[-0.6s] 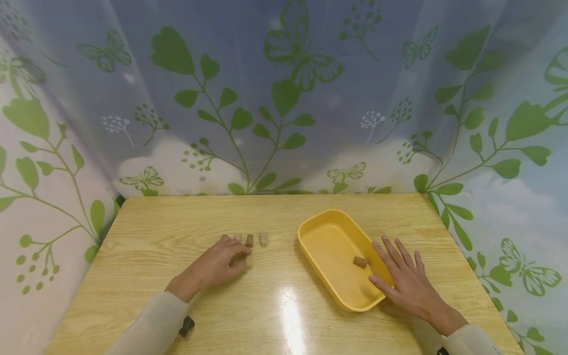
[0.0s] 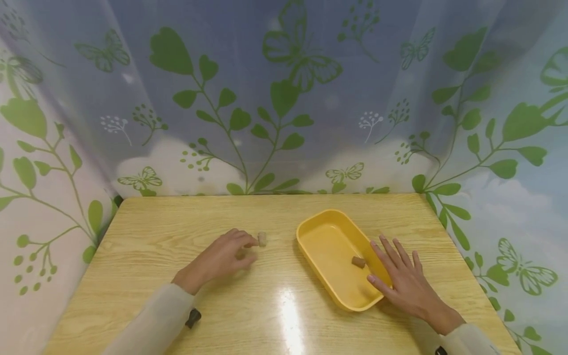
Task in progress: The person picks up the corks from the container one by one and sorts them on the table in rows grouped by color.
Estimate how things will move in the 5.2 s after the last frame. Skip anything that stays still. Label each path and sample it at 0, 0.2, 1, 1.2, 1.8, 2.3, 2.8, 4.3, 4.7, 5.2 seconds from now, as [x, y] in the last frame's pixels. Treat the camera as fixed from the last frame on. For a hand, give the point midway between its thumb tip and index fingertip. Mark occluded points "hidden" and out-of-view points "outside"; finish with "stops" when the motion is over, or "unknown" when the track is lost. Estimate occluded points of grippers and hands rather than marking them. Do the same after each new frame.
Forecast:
brown cork: [359, 262] [359, 262] [359, 262] [359, 262] [359, 262] [359, 262] [360, 262] [348, 254] [348, 248] [332, 236]
left hand: [260, 248] [270, 245] [314, 238] [320, 240] [339, 247] [348, 250] [356, 256] [346, 253] [345, 249] [331, 236]

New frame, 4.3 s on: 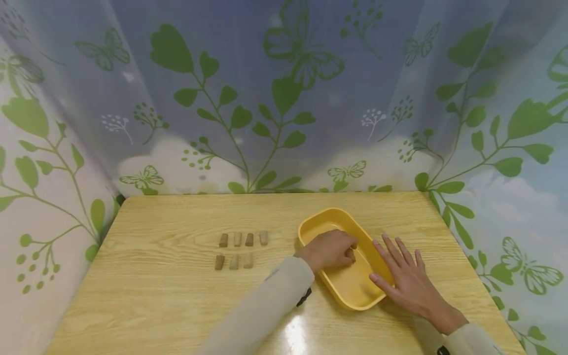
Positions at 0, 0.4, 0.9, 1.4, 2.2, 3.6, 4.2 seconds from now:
brown cork: [350, 252] [350, 247] [334, 235] [303, 229] [270, 251] [264, 259] [263, 259]
left hand: [348, 252] [347, 248] [333, 235] [304, 229] [273, 250] [266, 255] [266, 253]

